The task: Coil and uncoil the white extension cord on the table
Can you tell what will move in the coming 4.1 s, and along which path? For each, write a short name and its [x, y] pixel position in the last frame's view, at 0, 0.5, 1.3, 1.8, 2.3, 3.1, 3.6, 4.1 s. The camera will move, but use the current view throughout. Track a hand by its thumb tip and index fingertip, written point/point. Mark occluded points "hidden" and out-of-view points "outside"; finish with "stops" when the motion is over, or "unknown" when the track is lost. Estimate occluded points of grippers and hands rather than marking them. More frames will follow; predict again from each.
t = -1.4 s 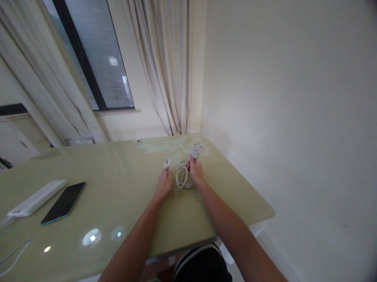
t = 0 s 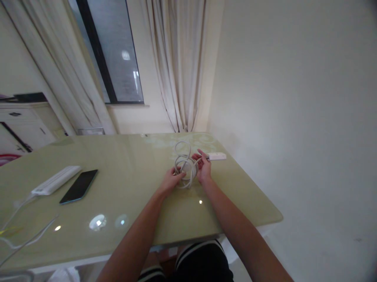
white extension cord with socket block and plug: [188, 165] [188, 171] [185, 172] [180, 175] [180, 178] [181, 181] [160, 168] hidden
left hand: [186, 173]/[184, 170] [187, 179]/[189, 175] [183, 165]/[187, 166] [180, 164]/[177, 161] [176, 162]/[169, 152] [175, 169]/[177, 158] [149, 159]/[145, 157] unknown
right hand: [202, 153]/[199, 150] [192, 155]/[188, 158] [185, 160]/[184, 159] [182, 169]/[181, 166] unknown

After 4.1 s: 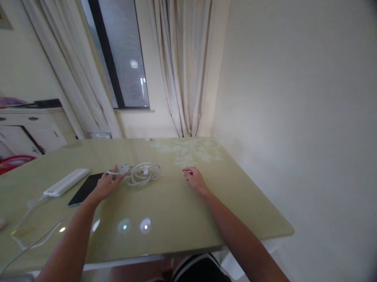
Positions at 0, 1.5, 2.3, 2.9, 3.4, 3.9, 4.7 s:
white extension cord with socket block and plug: hidden [126, 180] [126, 180] [126, 180] [142, 173] [176, 172] [179, 172]
right hand: [184, 171]/[182, 171] [175, 186]/[171, 175] [180, 177]/[177, 178] [182, 175]/[179, 174] [183, 172]/[181, 170] [188, 166]/[184, 169] [184, 172]/[180, 171]

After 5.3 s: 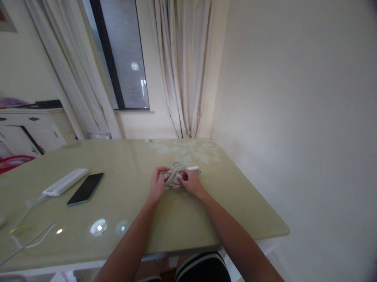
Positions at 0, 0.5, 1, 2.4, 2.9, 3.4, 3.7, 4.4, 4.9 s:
white extension cord with socket block and plug: [177, 174] [176, 175] [176, 173] [178, 173] [181, 178] [181, 181] [183, 186] [182, 185] [178, 178]
left hand: [164, 174]/[166, 171] [163, 172]/[166, 175] [166, 169]/[166, 172] [167, 172]/[169, 169] [151, 177]/[145, 166] [163, 178]/[165, 169] [159, 173]/[158, 176] [162, 173]/[160, 169] [163, 173]/[166, 172]
right hand: [178, 179]/[178, 173] [179, 177]/[180, 175] [172, 189]/[174, 177] [185, 168]/[183, 167] [208, 156]/[204, 161] [207, 155]/[205, 168] [209, 155]/[208, 166] [203, 158]/[202, 165] [197, 160]/[194, 164]

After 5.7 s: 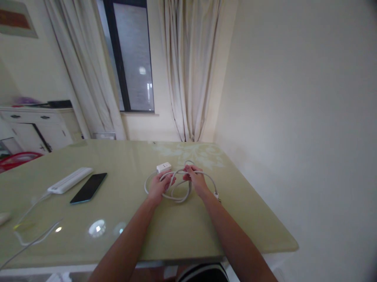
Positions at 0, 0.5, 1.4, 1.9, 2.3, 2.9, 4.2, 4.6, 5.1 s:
white extension cord with socket block and plug: [177, 183] [173, 176] [168, 175] [171, 172] [177, 174] [178, 177] [184, 176] [187, 178] [192, 179]
left hand: [173, 175]/[171, 172] [167, 170]/[168, 173] [160, 171]/[160, 171] [166, 163]/[167, 163] [183, 171]/[186, 167] [168, 169]/[169, 168] [165, 166]/[161, 167] [175, 173]/[169, 179] [186, 188]/[184, 173]
right hand: [186, 166]/[184, 171] [200, 163]/[197, 166] [189, 170]/[190, 170] [186, 173]/[189, 165] [184, 170]/[187, 170] [188, 174]/[189, 164] [205, 164]/[206, 161] [208, 161]/[204, 162] [211, 160]/[205, 159]

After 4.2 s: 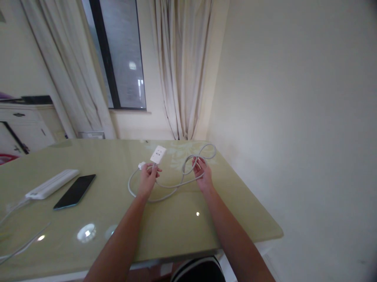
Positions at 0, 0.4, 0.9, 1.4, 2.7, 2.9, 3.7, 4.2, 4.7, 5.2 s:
white extension cord with socket block and plug: [178, 174] [181, 175] [186, 177] [183, 174] [180, 184] [180, 183] [176, 180] [175, 182] [182, 182] [178, 184]
left hand: [158, 164]/[155, 165] [168, 171]/[162, 177] [180, 186]/[178, 171] [183, 186]/[175, 168] [170, 178]/[173, 168] [173, 176]/[174, 170] [163, 170]/[163, 173] [163, 174]/[166, 169] [165, 175]/[168, 171] [158, 175]/[160, 172]
right hand: [199, 161]/[199, 158] [201, 158]/[198, 159] [204, 157]/[199, 156] [201, 158]/[191, 161] [185, 170]/[182, 164] [182, 172]/[179, 165] [193, 166]/[189, 157] [182, 169]/[182, 168] [207, 162]/[209, 159] [188, 165]/[192, 166]

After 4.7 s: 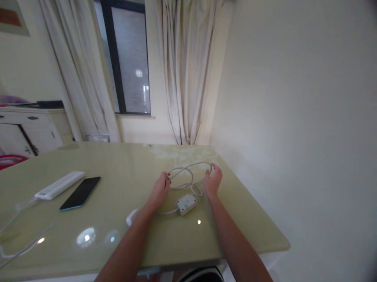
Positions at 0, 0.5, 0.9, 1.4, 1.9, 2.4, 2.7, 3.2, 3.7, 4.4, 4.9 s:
white extension cord with socket block and plug: [184, 188] [180, 189] [182, 187] [182, 189] [187, 197] [182, 195] [183, 195] [186, 203] [180, 191] stops
left hand: [168, 179]/[170, 176] [161, 180]/[162, 177] [158, 176]/[159, 176] [160, 175]/[161, 175] [178, 191]/[178, 187] [143, 172]/[143, 169] [137, 183]/[132, 170] [168, 184]/[170, 185] [156, 172]/[157, 173] stops
right hand: [209, 168]/[211, 164] [191, 171]/[194, 172] [217, 164]/[215, 169] [218, 167]/[214, 172] [229, 169]/[220, 174] [236, 170]/[223, 174] [240, 170]/[225, 173] [232, 167]/[220, 171] [217, 169]/[211, 170] [210, 175]/[207, 175] [205, 174]/[205, 175]

